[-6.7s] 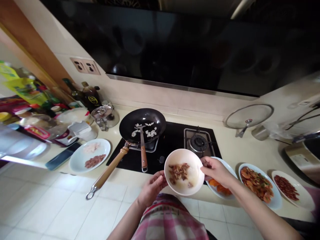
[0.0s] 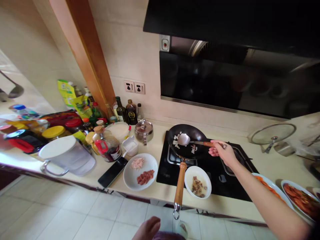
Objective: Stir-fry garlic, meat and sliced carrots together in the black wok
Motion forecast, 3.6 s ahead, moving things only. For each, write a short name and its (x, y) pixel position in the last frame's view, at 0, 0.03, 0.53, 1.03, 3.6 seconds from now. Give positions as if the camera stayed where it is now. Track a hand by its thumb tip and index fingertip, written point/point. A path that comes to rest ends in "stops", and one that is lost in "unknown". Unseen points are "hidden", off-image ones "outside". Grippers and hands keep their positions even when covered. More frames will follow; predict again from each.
metal spatula with wooden handle: (198, 143) (198, 142) (206, 143) (211, 136) (206, 150)
left hand: (163, 222)/(163, 225) (164, 219)/(166, 221) (179, 209)/(183, 218) (180, 208)/(181, 223) (178, 207)/(179, 219)
right hand: (212, 141)/(211, 141) (212, 142)/(210, 142) (218, 153)/(211, 152) (218, 140)/(216, 138) (221, 154)/(218, 154)

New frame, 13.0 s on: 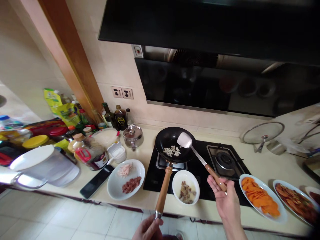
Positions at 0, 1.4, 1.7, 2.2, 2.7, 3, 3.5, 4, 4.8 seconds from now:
metal spatula with wooden handle: (201, 159) (197, 165) (197, 165) (196, 166) (195, 166) (194, 166) (192, 166) (193, 166) hidden
right hand: (229, 180)/(221, 181) (205, 191)/(204, 185) (205, 189)/(203, 185) (203, 186)/(201, 183) (202, 188)/(200, 186) (202, 189)/(199, 188) stops

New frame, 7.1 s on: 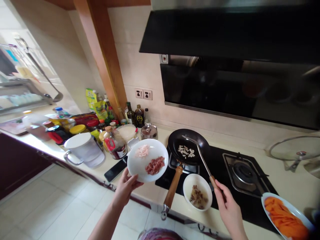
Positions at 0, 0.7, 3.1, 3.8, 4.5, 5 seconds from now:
metal spatula with wooden handle: (205, 164) (207, 163) (210, 163) (215, 170) (221, 169) (205, 152)
pale blue plate of raw meat: (148, 160) (176, 141) (145, 165) (140, 175) stops
pile of red meat pieces: (155, 165) (180, 148) (191, 151) (191, 151) (191, 151) (182, 140)
left hand: (140, 173)/(136, 164) (172, 148)/(166, 141) (138, 177)/(135, 170) (136, 192)/(134, 191) (172, 201)/(175, 201) unknown
right hand: (216, 186)/(215, 180) (227, 191)/(223, 181) (230, 190)/(228, 183) (234, 201)/(232, 193) (245, 191)/(239, 182) (220, 168)/(217, 164)

